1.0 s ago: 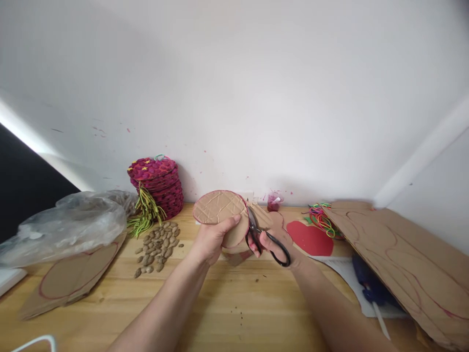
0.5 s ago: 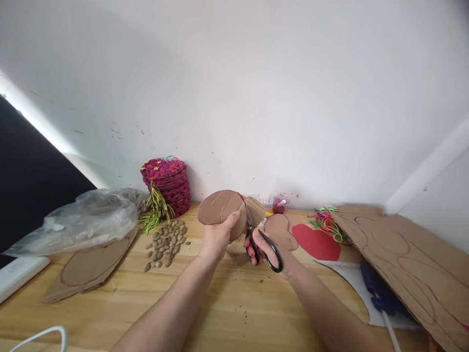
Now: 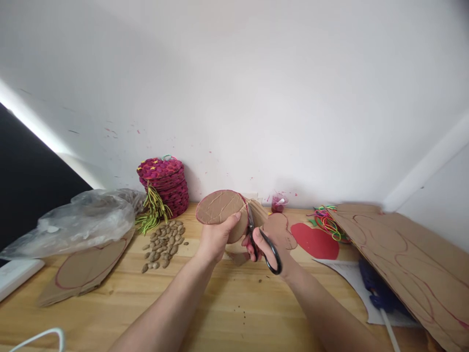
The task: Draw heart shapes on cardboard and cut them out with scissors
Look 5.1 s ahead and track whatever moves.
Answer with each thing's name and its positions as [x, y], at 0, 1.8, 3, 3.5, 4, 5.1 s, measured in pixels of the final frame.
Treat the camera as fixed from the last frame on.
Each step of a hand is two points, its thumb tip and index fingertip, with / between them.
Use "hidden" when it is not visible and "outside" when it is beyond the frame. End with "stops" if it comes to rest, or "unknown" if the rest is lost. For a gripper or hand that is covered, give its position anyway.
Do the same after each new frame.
black-handled scissors: [257, 238] [287, 216] [256, 238] [257, 240] stops
cardboard heart cutout: [223, 213] [222, 214] [213, 210] [219, 212] [226, 216] [225, 216]
left hand: [240, 213]/[233, 206] [238, 212]/[228, 206] [229, 207]/[220, 202] [235, 211]/[225, 205] [245, 216]/[238, 212] [244, 216]/[235, 209]
right hand: [254, 227]/[247, 249] [270, 210]/[271, 214] [248, 231]/[256, 254] [250, 230]/[254, 254] [254, 227]/[254, 250] [252, 230]/[259, 251]

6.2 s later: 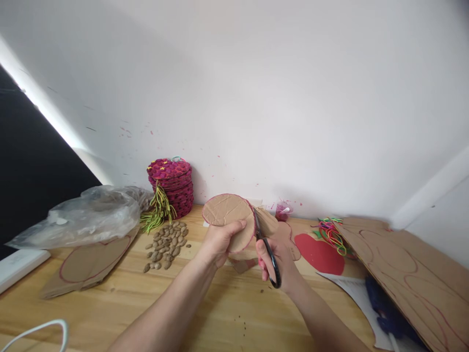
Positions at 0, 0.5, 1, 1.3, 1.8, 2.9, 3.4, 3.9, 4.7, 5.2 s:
black-handled scissors: [265, 246] [269, 246] [269, 245] [269, 245] [267, 244] [265, 246] [279, 233] [281, 228] [270, 242] [271, 242]
cardboard heart cutout: [229, 219] [236, 224] [235, 224] [235, 224] [234, 223] [234, 222] [237, 224] [246, 233] [237, 226] [237, 226]
left hand: [247, 222]/[239, 211] [253, 230]/[247, 222] [253, 229]/[245, 220] [252, 229]/[243, 219] [251, 228]/[243, 217] [250, 228]/[244, 219] [254, 231]/[249, 216] [264, 244]/[260, 224] [245, 216]/[240, 214] [247, 217]/[240, 213]
right hand: [252, 239]/[262, 259] [259, 235]/[261, 255] [259, 236]/[265, 257] [256, 236]/[266, 259] [254, 237]/[266, 257] [250, 241]/[263, 260] [266, 226]/[270, 245] [265, 231]/[268, 237] [262, 231]/[261, 253] [259, 232]/[263, 254]

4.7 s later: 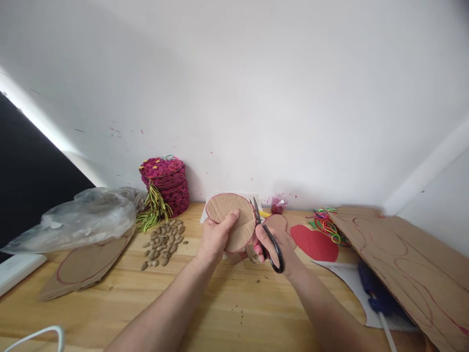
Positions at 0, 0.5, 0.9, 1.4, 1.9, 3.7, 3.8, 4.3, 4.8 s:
black-handled scissors: [265, 234] [265, 234] [264, 234] [264, 234] [264, 234] [259, 242] [259, 243] [272, 222] [275, 221]
cardboard heart cutout: [232, 220] [232, 220] [231, 220] [231, 220] [231, 220] [224, 217] [224, 218] [225, 216] [243, 236]
left hand: [239, 209]/[235, 209] [240, 210]/[234, 207] [241, 211]/[236, 208] [240, 210]/[236, 208] [240, 210]/[236, 208] [229, 205]/[225, 203] [229, 206]/[224, 203] [230, 206]/[225, 203] [252, 229]/[247, 228]
right hand: [255, 223]/[256, 245] [253, 225]/[258, 246] [250, 227]/[260, 247] [250, 227]/[261, 247] [250, 227]/[264, 247] [244, 237]/[254, 251] [243, 237]/[255, 251] [259, 218]/[265, 236] unknown

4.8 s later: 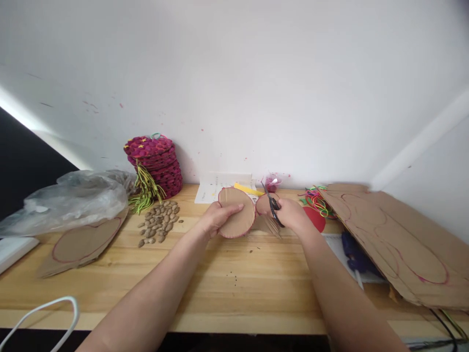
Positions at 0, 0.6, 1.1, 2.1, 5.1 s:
black-handled scissors: [268, 198] [271, 197] [267, 203] [265, 202] [289, 249]
cardboard heart cutout: [236, 212] [238, 211] [235, 226] [229, 263] [229, 263]
small cardboard scrap: [229, 232] [229, 232] [221, 231] [205, 230] hidden
curved cardboard offcut: [267, 225] [267, 225] [253, 231] [224, 245] hidden

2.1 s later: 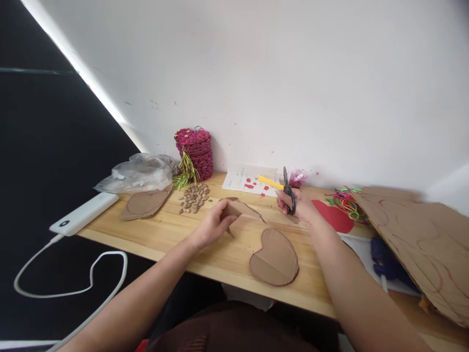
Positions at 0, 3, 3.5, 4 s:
black-handled scissors: [288, 193] [307, 237] stops
right hand: [274, 191]/[283, 200] [289, 233]/[297, 242] [288, 237]/[298, 245] [288, 237]/[298, 244]

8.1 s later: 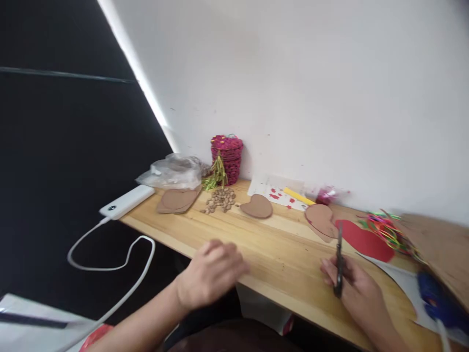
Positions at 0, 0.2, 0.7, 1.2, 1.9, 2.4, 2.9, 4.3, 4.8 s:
black-handled scissors: [339, 262] [340, 262] [341, 263] [335, 245] [366, 194] [342, 200] [334, 200] [335, 205] hidden
cardboard piece with red heart outline: [178, 199] [178, 199] [176, 201] [258, 204] [307, 207] [295, 209] [290, 214] [297, 196] [292, 203]
right hand: [321, 260]/[328, 265] [320, 262]/[327, 264] [322, 260]/[329, 265] [327, 240]/[318, 249] [339, 191]/[342, 197] [322, 196]/[326, 204] [315, 199]/[319, 205] [317, 197]/[321, 205] unknown

